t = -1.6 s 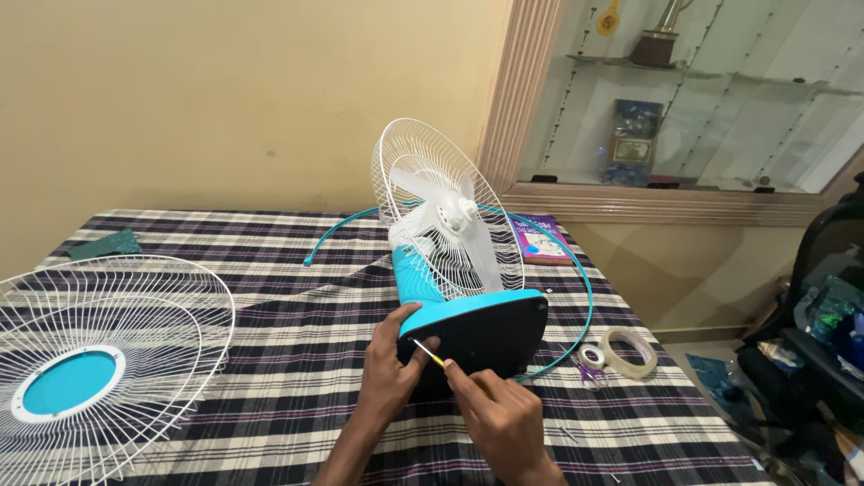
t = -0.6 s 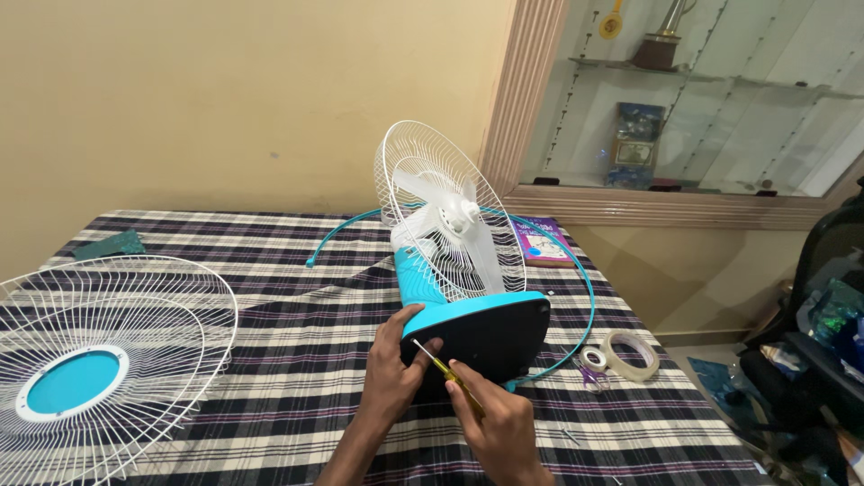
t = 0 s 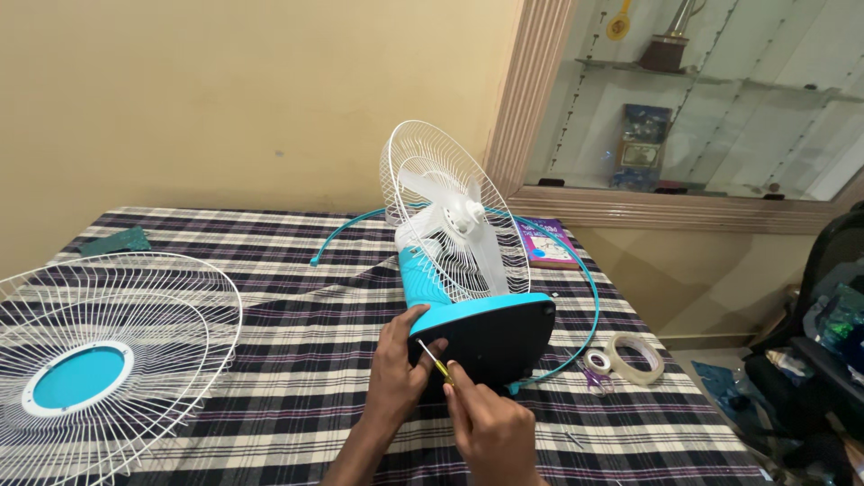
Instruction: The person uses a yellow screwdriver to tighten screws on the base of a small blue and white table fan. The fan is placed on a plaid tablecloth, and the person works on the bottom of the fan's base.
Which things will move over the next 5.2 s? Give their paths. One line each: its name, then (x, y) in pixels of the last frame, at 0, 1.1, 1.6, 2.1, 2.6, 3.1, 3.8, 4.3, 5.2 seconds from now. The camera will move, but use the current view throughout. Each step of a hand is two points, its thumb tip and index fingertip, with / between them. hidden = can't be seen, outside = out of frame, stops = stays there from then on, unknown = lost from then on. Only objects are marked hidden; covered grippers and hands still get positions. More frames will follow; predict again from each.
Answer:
yellow screwdriver: (444, 370) (447, 376) (571, 325) (584, 363) (578, 371) (567, 390) stops
left hand: (446, 344)/(426, 306) (445, 345)/(427, 305) (424, 336)/(391, 303) (489, 402)/(489, 397) (492, 420)/(492, 407) (491, 423)/(491, 412) (588, 460)/(587, 452) (622, 480)/(621, 469) (611, 464)/(611, 459)
right hand: (449, 389)/(453, 359) (466, 379)/(436, 382) (575, 342)/(562, 333) (571, 363)/(574, 357) (569, 378)/(576, 371) (580, 381)/(581, 372) (605, 385)/(600, 374) (619, 383)/(610, 380) (628, 381)/(618, 378)

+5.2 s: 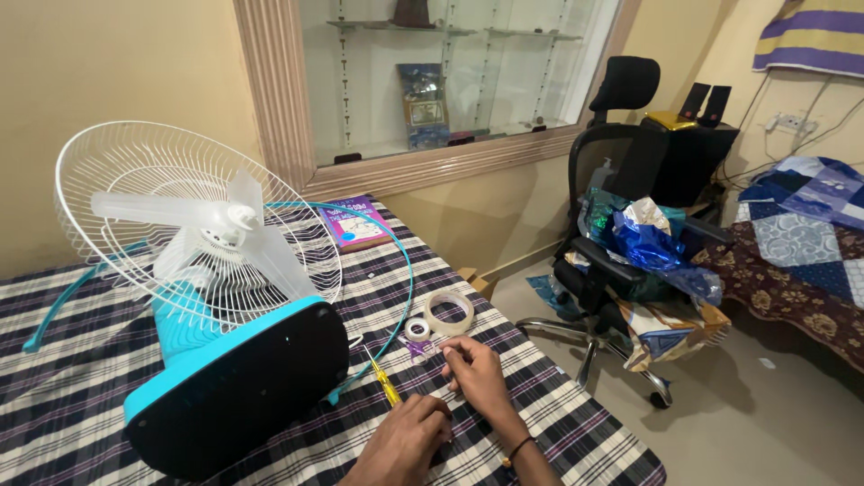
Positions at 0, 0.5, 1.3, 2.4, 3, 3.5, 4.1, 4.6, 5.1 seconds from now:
small metal screw: hidden hidden hidden (388, 374) (386, 371) (392, 382) (321, 409) (243, 434) (263, 435)
left hand: (443, 441)/(442, 436) (448, 452)/(450, 441) (435, 440)/(444, 424) (389, 375)/(379, 372) (382, 373)/(371, 369) (382, 388)/(380, 375) (253, 414)/(243, 401) (166, 459)/(95, 462) (198, 445)/(187, 417)
right hand: (446, 349)/(439, 349) (442, 351)/(436, 352) (441, 352)/(434, 352) (418, 362)/(412, 352) (395, 377)/(388, 370) (396, 381)/(396, 379) (328, 417)/(325, 410) (250, 440)/(249, 438) (266, 439)/(267, 438)

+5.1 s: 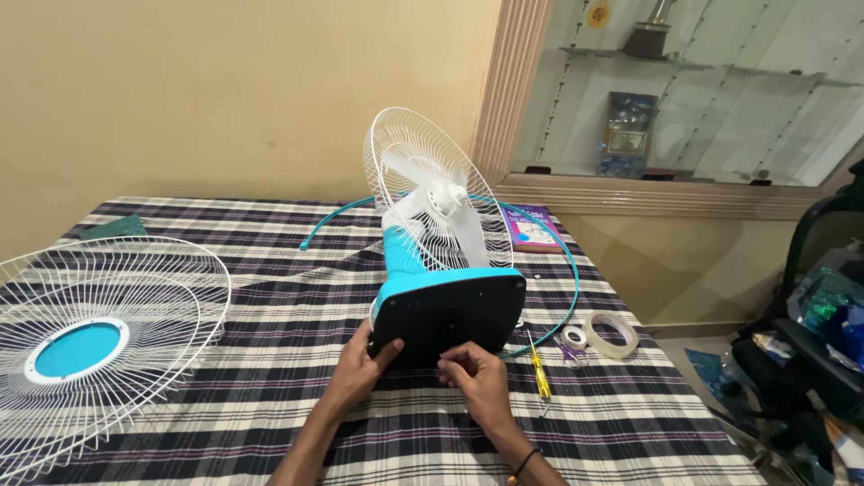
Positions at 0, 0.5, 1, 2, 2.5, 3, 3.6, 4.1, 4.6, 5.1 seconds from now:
small metal screw: (440, 358) (444, 353) (441, 345) (420, 344) (422, 347) (398, 349) hidden hidden hidden hidden
left hand: (402, 342)/(394, 323) (408, 315)/(404, 298) (397, 317)/(406, 314) (392, 318)/(401, 316) (391, 319)/(401, 315) (392, 320)/(398, 320) (393, 322)/(401, 320) stops
right hand: (442, 361)/(442, 361) (449, 356)/(447, 352) (445, 349)/(440, 342) (425, 350)/(419, 345) (425, 347)/(424, 344) (403, 353)/(400, 350) (399, 352)/(402, 348) (400, 356)/(407, 349) stops

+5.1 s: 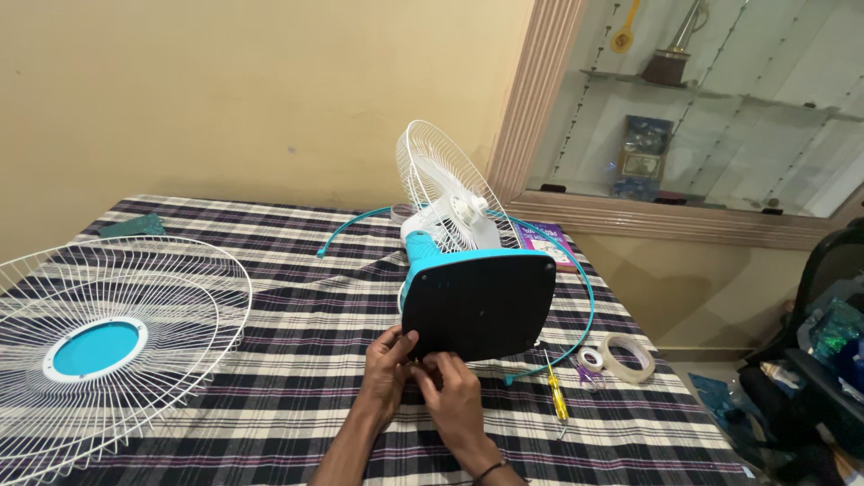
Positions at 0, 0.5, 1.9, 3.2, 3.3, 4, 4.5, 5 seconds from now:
yellow screwdriver: (555, 387) (555, 387) (519, 366) (448, 379) (452, 376) (458, 367) (436, 381) (430, 387)
left hand: (415, 334)/(420, 332) (409, 330)/(416, 326) (395, 319)/(404, 326) stops
right hand: (415, 370)/(424, 364) (495, 375)/(495, 372) (524, 383)/(518, 373) (448, 387)/(451, 373) (450, 385)/(454, 368) (457, 377)/(461, 362) (438, 391)/(440, 376) (432, 398)/(436, 380)

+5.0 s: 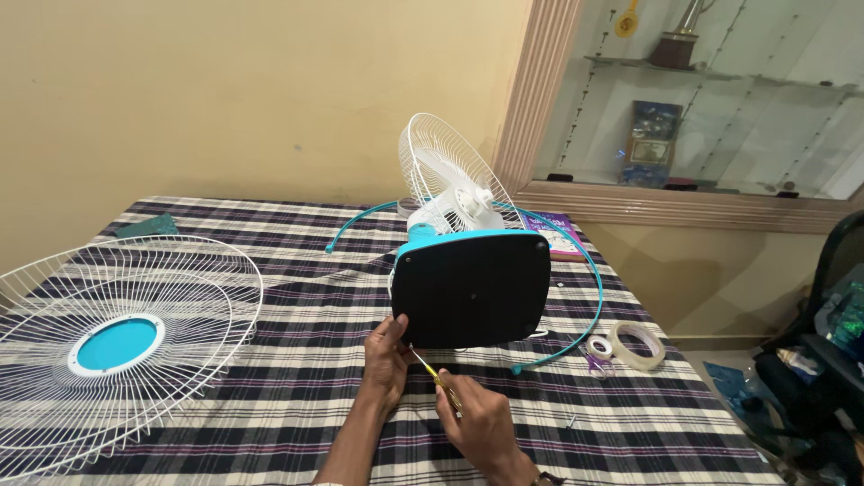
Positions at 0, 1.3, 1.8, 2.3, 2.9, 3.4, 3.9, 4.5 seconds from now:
right hand: (439, 389)/(443, 372) (441, 385)/(443, 371) (442, 377)/(440, 381) (443, 387)/(438, 395) (446, 389)/(450, 375) (441, 388)/(444, 372) (441, 384)/(447, 372) (454, 375)/(450, 388)

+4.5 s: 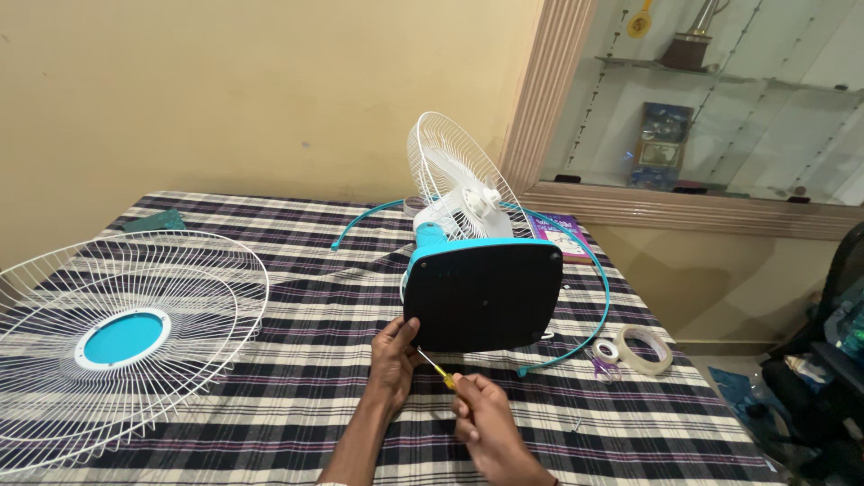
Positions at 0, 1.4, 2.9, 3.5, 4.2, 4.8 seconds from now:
yellow screwdriver: (448, 379) (445, 373) (446, 373) (444, 371) (449, 376) (468, 366)
right hand: (460, 376)/(455, 389) (446, 388)/(451, 370) (452, 389)/(457, 372) (449, 388)/(451, 370) (456, 376)/(450, 388) (474, 367)/(470, 375)

